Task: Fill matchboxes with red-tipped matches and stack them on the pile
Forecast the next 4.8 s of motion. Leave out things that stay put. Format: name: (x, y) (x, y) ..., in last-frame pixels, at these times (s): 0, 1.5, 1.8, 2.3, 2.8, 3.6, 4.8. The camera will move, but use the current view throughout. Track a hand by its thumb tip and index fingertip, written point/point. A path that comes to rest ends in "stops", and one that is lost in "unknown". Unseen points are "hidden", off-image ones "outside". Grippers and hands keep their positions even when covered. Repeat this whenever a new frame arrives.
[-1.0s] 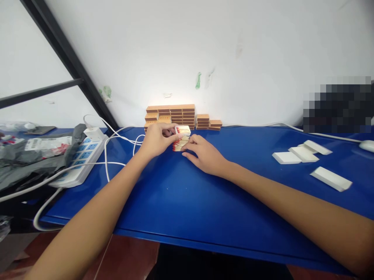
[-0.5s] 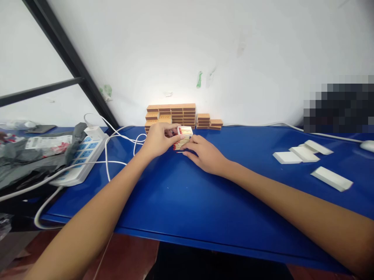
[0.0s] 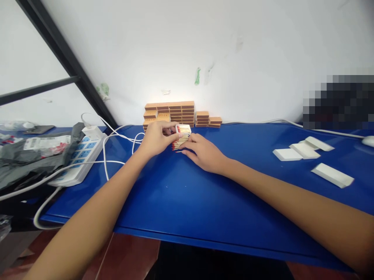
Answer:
right hand: (183, 151)/(179, 151) (184, 152)/(179, 153) (183, 152)/(183, 154) (194, 135)/(194, 138) (194, 134)/(192, 137) (186, 151)/(187, 153) (183, 158)/(185, 157)

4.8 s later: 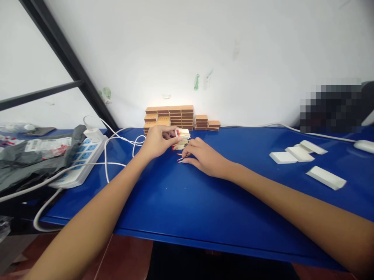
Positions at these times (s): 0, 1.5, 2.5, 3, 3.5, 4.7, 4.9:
white matchbox tray: (182, 133) (183, 133) (183, 127) (184, 127) (183, 127) (191, 138) (186, 132)
left hand: (185, 139)/(181, 133) (186, 139)/(182, 135) (185, 132)/(180, 125) (186, 133)/(181, 124) (186, 133)/(180, 125) (192, 144)/(190, 137) (189, 137)/(184, 131)
right hand: (183, 160)/(184, 160) (185, 155)/(187, 158) (188, 145)/(189, 147) (185, 151)/(184, 150) (188, 152)/(190, 154) (192, 138)/(194, 141) (195, 132)/(198, 137)

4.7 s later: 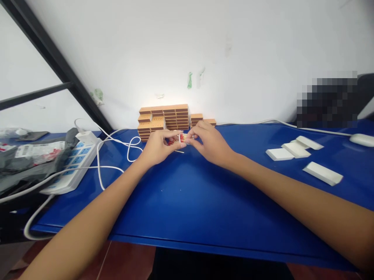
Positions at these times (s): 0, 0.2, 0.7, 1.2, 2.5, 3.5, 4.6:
white matchbox tray: (185, 138) (180, 133) (176, 128) (175, 127) (189, 140) (177, 128) (184, 132)
left hand: (186, 145)/(185, 138) (183, 137)/(179, 132) (178, 133)/(173, 125) (178, 133)/(173, 126) (189, 146)/(187, 137) (179, 134)/(174, 126) (185, 137)/(182, 131)
right hand: (186, 139)/(189, 141) (190, 133)/(193, 137) (179, 153)/(177, 154) (184, 157)/(187, 158) (195, 134)/(196, 137) (176, 158)/(173, 155) (186, 140)/(183, 123)

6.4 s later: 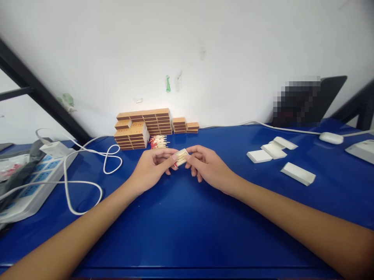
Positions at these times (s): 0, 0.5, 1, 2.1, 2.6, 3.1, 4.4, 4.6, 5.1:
left hand: (182, 157)/(182, 152) (182, 158)/(182, 153) (185, 161)/(184, 155) (182, 160)/(182, 155) (182, 158)/(181, 153) (186, 170)/(183, 153) stops

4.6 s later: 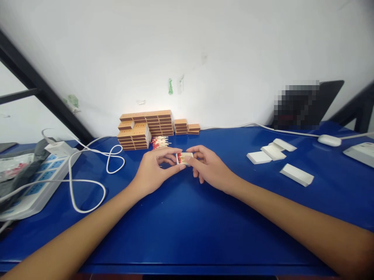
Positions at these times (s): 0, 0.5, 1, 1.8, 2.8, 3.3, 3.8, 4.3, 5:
white matchbox tray: (185, 158) (185, 159) (185, 160) (186, 160) (181, 156) (176, 151) (174, 146) (177, 148) (179, 151)
orange matchbox sleeve: (193, 126) (193, 126) (193, 126) (193, 126) (193, 126) (193, 127) (193, 143) (195, 147) (194, 148)
left hand: (187, 166)/(183, 152) (186, 167)/(183, 155) (187, 168)/(184, 155) (188, 169)/(185, 155) (181, 164)/(179, 150) (176, 158)/(174, 146) (176, 154)/(172, 143) (179, 155)/(172, 144) (181, 158)/(174, 144)
right hand: (184, 158)/(186, 154) (182, 160)/(184, 157) (184, 159)/(185, 158) (184, 158)/(185, 159) (199, 134)/(200, 140) (198, 125)/(203, 127) (195, 139)/(201, 149) (196, 141)/(202, 153) (196, 142)/(201, 154)

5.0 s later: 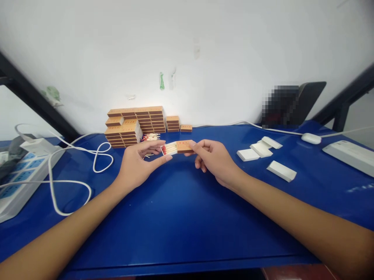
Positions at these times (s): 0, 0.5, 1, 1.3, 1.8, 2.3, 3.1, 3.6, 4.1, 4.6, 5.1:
orange matchbox sleeve: (185, 146) (180, 148) (172, 161) (173, 152) (131, 120) (122, 119) stops
white matchbox tray: (248, 155) (248, 155) (248, 155) (248, 155) (248, 155) (248, 155) (245, 154) (184, 149) (136, 123) (142, 130) (168, 150)
left hand: (172, 156)/(165, 142) (174, 160)/(167, 143) (182, 180)/(175, 146) (176, 164)/(171, 144) (131, 126)/(127, 118) (123, 120)/(120, 111) (163, 148)/(166, 143) (181, 162)/(179, 144) (140, 130)/(137, 120) (144, 136)/(143, 126) (168, 156)/(167, 145)
right hand: (187, 140)/(192, 152) (184, 143)/(188, 148) (175, 157)/(165, 153) (178, 154)/(172, 145) (181, 155)/(178, 154) (179, 156)/(178, 157) (249, 160)/(245, 151) (181, 156)/(186, 144) (161, 150)/(160, 147) (156, 150)/(158, 150) (196, 157)/(198, 161)

